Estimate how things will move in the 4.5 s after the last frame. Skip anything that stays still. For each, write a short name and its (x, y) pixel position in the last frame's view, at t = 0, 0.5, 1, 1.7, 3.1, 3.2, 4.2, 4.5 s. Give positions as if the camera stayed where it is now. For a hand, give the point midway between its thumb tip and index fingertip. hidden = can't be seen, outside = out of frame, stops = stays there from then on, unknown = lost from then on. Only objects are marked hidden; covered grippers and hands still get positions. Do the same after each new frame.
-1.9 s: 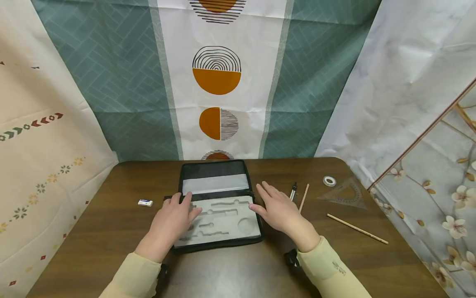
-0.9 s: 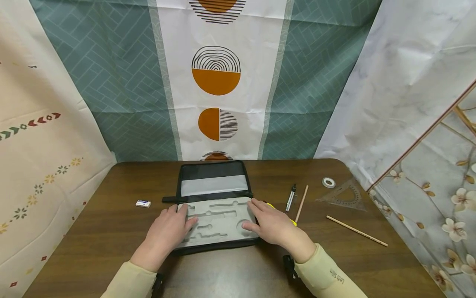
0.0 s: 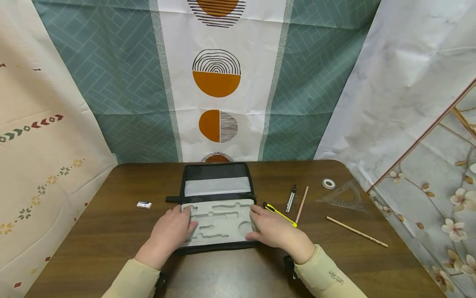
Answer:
left hand: (190, 217) (196, 215) (198, 213) (198, 212) (184, 211) (183, 211) (155, 209) (149, 210)
right hand: (247, 226) (252, 226) (255, 228) stops

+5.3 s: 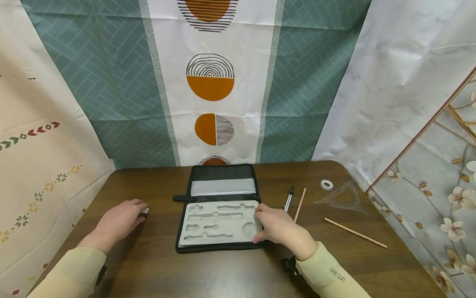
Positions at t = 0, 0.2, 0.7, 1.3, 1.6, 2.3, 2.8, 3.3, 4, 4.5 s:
small white eraser with blue label: (144, 210) (144, 211) (143, 213) (143, 213) (143, 213) (152, 209) (164, 208) (176, 207) (191, 207) (197, 207)
left hand: (142, 215) (141, 215) (140, 215) (140, 216) (140, 216) (148, 212) (161, 211) (174, 210) (190, 210) (195, 209)

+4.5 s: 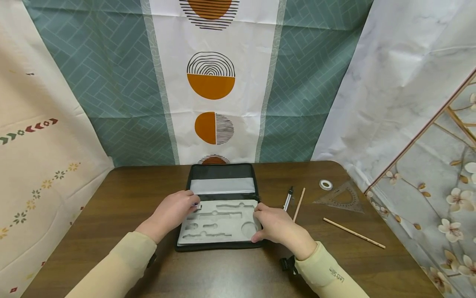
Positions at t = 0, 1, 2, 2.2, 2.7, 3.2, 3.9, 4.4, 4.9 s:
left hand: (194, 208) (196, 209) (195, 209) (194, 209) (195, 210) (194, 210) (195, 215) (194, 215) (192, 218)

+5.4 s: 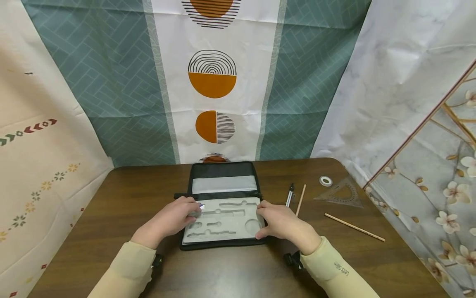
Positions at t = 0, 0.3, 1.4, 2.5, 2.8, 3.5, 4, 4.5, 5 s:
small black pencil sharpener: (289, 260) (289, 260) (289, 260) (289, 260) (289, 260) (289, 259) (287, 257) (284, 256) (279, 249)
right hand: (256, 228) (256, 227) (262, 223) (283, 252) (285, 256) (286, 261) (286, 261) (284, 258) (279, 250)

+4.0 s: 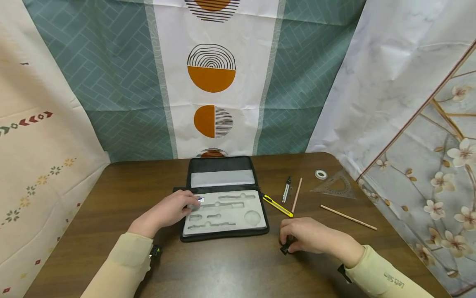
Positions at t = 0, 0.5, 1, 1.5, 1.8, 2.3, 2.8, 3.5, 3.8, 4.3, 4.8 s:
small black pencil sharpener: (286, 247) (283, 245) (278, 239) (254, 222) (239, 220) (219, 219) (204, 217) (194, 216) stops
right hand: (285, 251) (283, 248) (278, 240) (253, 225) (238, 223) (217, 220) (202, 219) (193, 217) stops

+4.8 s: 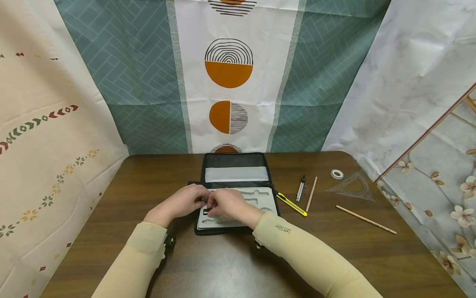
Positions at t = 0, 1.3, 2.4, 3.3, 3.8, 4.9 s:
right hand: (206, 213) (210, 213) (219, 211) (238, 202) (255, 196) (278, 199)

